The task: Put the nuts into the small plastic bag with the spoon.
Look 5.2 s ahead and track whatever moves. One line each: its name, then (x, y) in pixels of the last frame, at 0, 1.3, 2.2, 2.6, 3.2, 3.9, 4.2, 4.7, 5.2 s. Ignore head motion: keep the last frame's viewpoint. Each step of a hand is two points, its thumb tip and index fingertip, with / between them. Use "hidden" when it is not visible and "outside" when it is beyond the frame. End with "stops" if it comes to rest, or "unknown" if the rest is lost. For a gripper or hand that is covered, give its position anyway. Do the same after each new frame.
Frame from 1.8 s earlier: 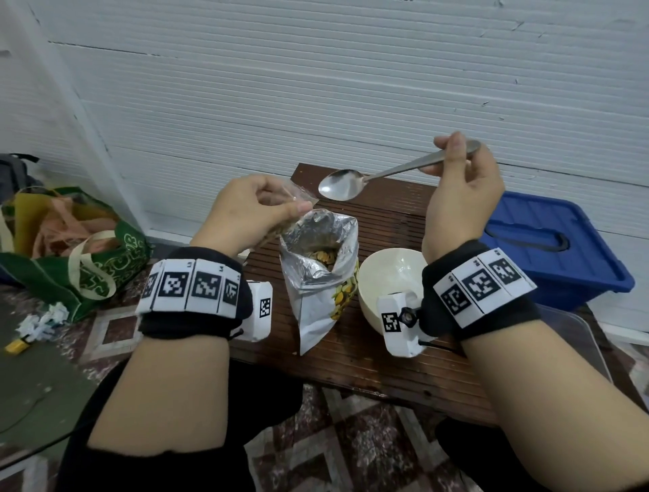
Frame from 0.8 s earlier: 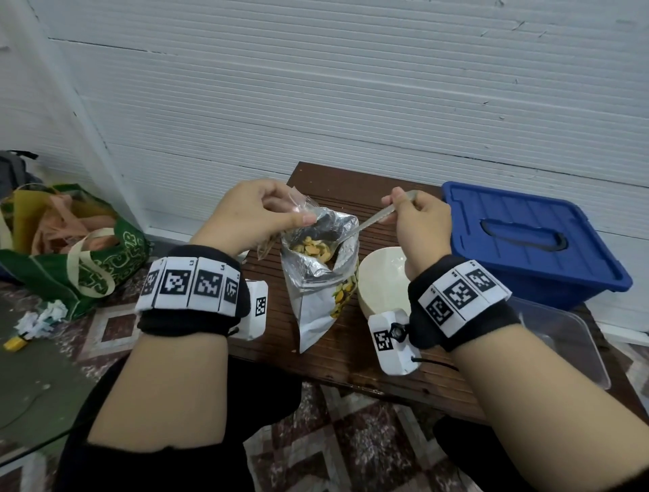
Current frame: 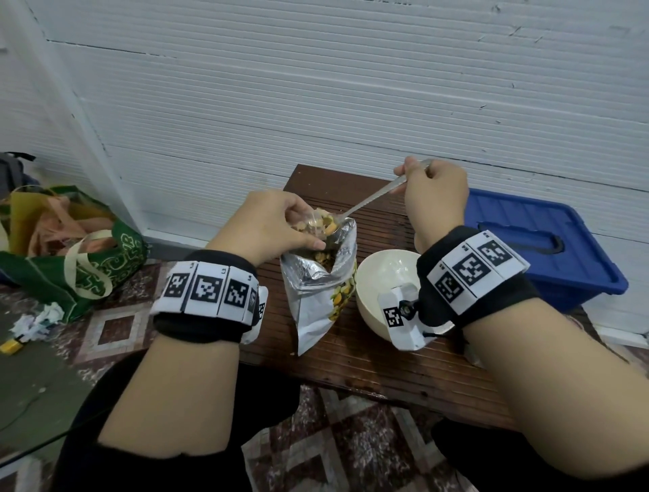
metal spoon: (365, 202) (376, 158) (360, 219) stops
small clear plastic bag: (309, 229) (286, 211) (339, 209) (432, 260) (482, 293) (529, 299) (536, 304) (505, 314) (508, 317)
left hand: (327, 248)/(315, 217) (316, 197)/(298, 190) (365, 195)/(358, 172) (462, 263)/(454, 219) (481, 323)/(474, 290) (445, 290)/(429, 267) (444, 292)/(430, 270) stops
right hand: (414, 157)/(393, 169) (444, 124)/(422, 130) (405, 181)/(382, 200) (459, 221)/(446, 249) (485, 283)/(489, 295) (551, 293)/(542, 309) (554, 298)/(544, 318) (509, 311)/(503, 317) (503, 303)/(511, 309)

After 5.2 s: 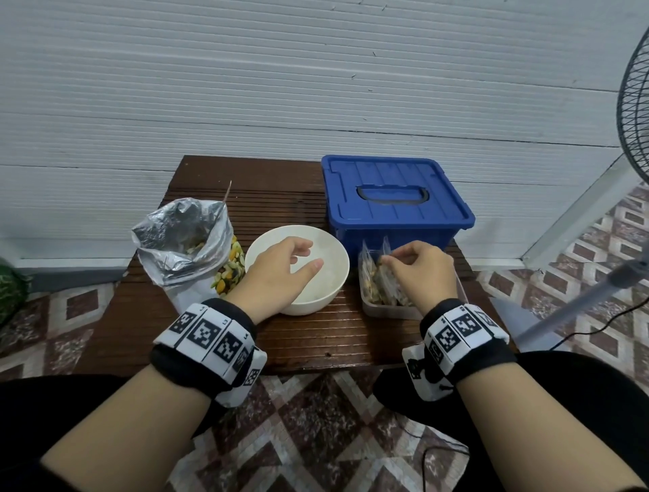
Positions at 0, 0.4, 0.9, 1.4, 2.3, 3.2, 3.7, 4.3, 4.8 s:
small clear plastic bag: hidden hidden hidden hidden (295, 259) (299, 241) (312, 251) (318, 261) (309, 246)
left hand: (321, 260)/(312, 242) (320, 262)/(312, 245) (320, 262)/(312, 246) (303, 275)/(300, 248) (288, 281)/(292, 253) (282, 249)/(277, 229) (285, 225)/(287, 236) (336, 292)/(333, 237) (329, 266)/(309, 232)
right hand: (381, 255)/(389, 259) (360, 312)/(369, 298) (364, 323)/(373, 316) (334, 274)/(335, 259) (293, 290)/(309, 263) (314, 247)/(319, 241) (326, 246)/(329, 229) (321, 244)/(324, 224) (334, 202)/(325, 222)

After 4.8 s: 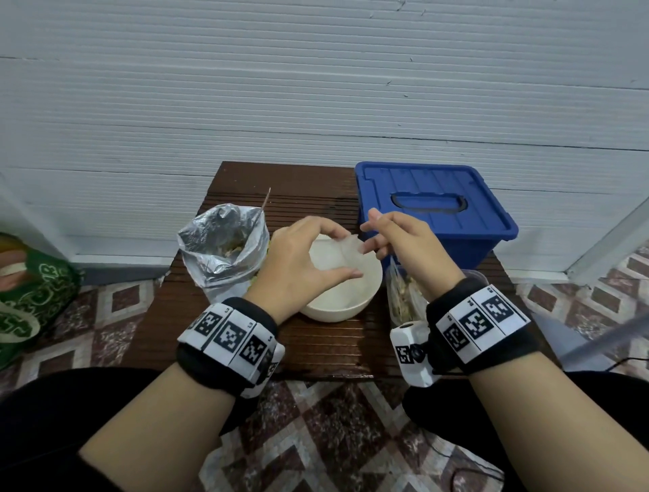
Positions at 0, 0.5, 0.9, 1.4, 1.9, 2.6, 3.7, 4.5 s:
metal spoon: (264, 206) (264, 206) (243, 217) (257, 225) (278, 201) (237, 174) (247, 224) (277, 192)
small clear plastic bag: (345, 254) (203, 180) (190, 210) (190, 212) (163, 221) (211, 212) (171, 227) (178, 228)
left hand: (364, 275)/(345, 240) (245, 192)/(207, 169) (225, 223)/(194, 206) (229, 226)/(202, 207) (197, 240)/(177, 208) (242, 226)/(222, 206) (211, 238)/(200, 219) (216, 243)/(202, 221)
right hand: (371, 210)/(360, 230) (261, 193)/(270, 199) (252, 185)/(248, 193) (272, 193)/(264, 210) (323, 171)/(306, 181) (262, 137)/(246, 152) (252, 195)/(251, 212) (324, 147)/(309, 160)

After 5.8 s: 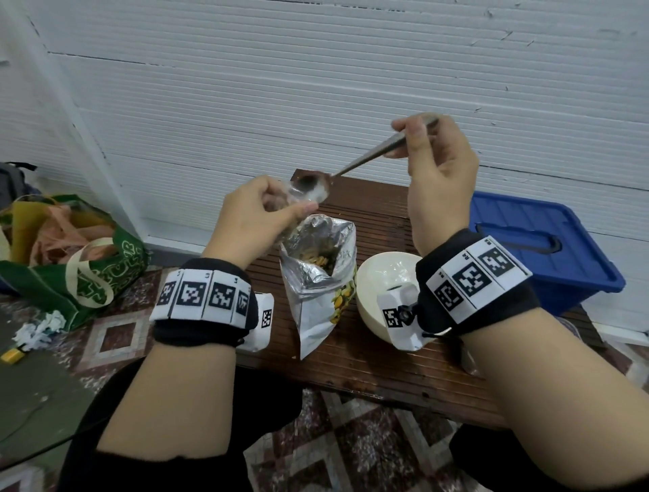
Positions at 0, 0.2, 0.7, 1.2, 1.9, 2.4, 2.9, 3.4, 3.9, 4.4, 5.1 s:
metal spoon: (360, 161) (380, 173) (337, 241) (366, 229) (358, 198) (358, 170) (361, 221) (346, 231) stops
small clear plastic bag: (294, 204) (273, 213) (284, 218) (290, 222) (307, 230) (299, 219) (291, 207) (335, 214) (476, 271) (544, 327) (557, 368)
left hand: (318, 210)/(297, 201) (305, 212)/(281, 202) (318, 232)/(304, 217) (317, 238)/(313, 217) (328, 249)/(321, 212) (331, 223)/(313, 201) (321, 196)/(309, 191) (364, 208)/(352, 185) (486, 284)/(471, 219) (492, 340)/(497, 301) (459, 311)/(452, 284)
right hand: (415, 122)/(400, 128) (440, 138)/(421, 149) (342, 215)/(338, 226) (414, 195)/(396, 210) (405, 158)/(387, 168) (403, 128)/(386, 136) (400, 182)/(389, 194) (395, 184)/(384, 202) (467, 236)/(465, 261) (506, 289)/(509, 305) (545, 347)/(561, 355)

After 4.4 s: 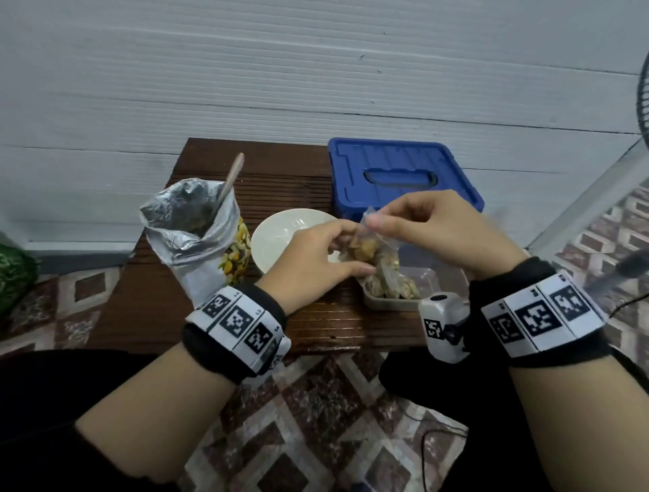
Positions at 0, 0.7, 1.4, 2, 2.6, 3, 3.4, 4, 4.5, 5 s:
small clear plastic bag: (366, 243) (426, 284) (406, 278) (406, 278) (406, 278) (406, 278) (406, 278) (406, 278) (406, 278) hidden
small clear plastic bag: hidden hidden (304, 241) (302, 240) (336, 224) (340, 227) (344, 228) (343, 229) (322, 198) (141, 176)
left hand: (372, 272)/(369, 235) (346, 253)/(341, 229) (324, 274)/(308, 240) (311, 259)/(322, 261) (324, 215)/(329, 215) (360, 254)/(347, 200) (365, 261)/(356, 208) (365, 257)/(355, 210) (343, 212)/(334, 179) (175, 184)/(155, 161)
right hand: (363, 220)/(375, 236) (429, 271)/(440, 275) (381, 225)/(381, 239) (374, 227)/(375, 243) (356, 231)/(356, 237) (352, 229)/(354, 240) (355, 221)/(350, 240) (358, 222)/(357, 235) (365, 196)/(349, 216) (222, 158)/(232, 161)

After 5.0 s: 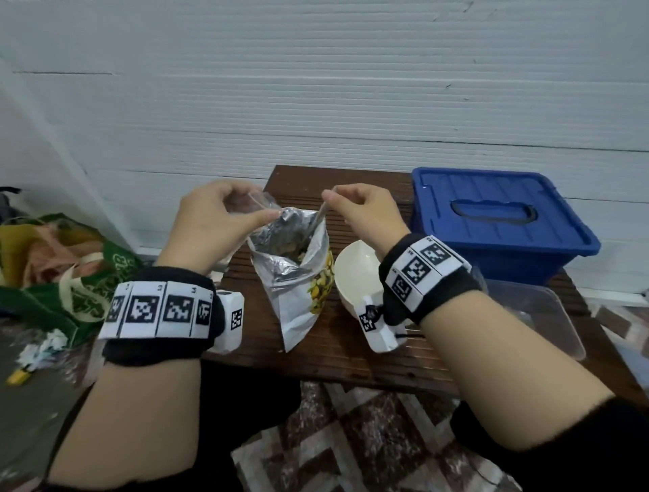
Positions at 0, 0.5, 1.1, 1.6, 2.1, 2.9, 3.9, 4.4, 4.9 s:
metal spoon: (314, 223) (301, 225) (322, 221) (335, 192) (310, 181) (303, 232) (334, 187) (310, 179) (323, 196)
small clear plastic bag: (253, 206) (245, 227) (247, 228) (266, 227) (282, 220) (253, 216) (263, 221) (276, 219) (246, 225)
left hand: (281, 215)/(265, 194) (279, 229)/(267, 209) (282, 236)/(271, 211) (286, 245)/(278, 214) (312, 225)/(294, 215) (278, 208)/(276, 203) (290, 231)/(279, 208) (304, 224)/(289, 208) (273, 203)/(265, 204)
right hand: (321, 192)/(326, 193) (290, 195)/(301, 207) (352, 169)/(340, 194) (376, 140)/(361, 165) (333, 127)/(322, 154) (297, 204)/(301, 217) (378, 131)/(360, 156) (344, 117)/(330, 143) (351, 145)/(341, 163)

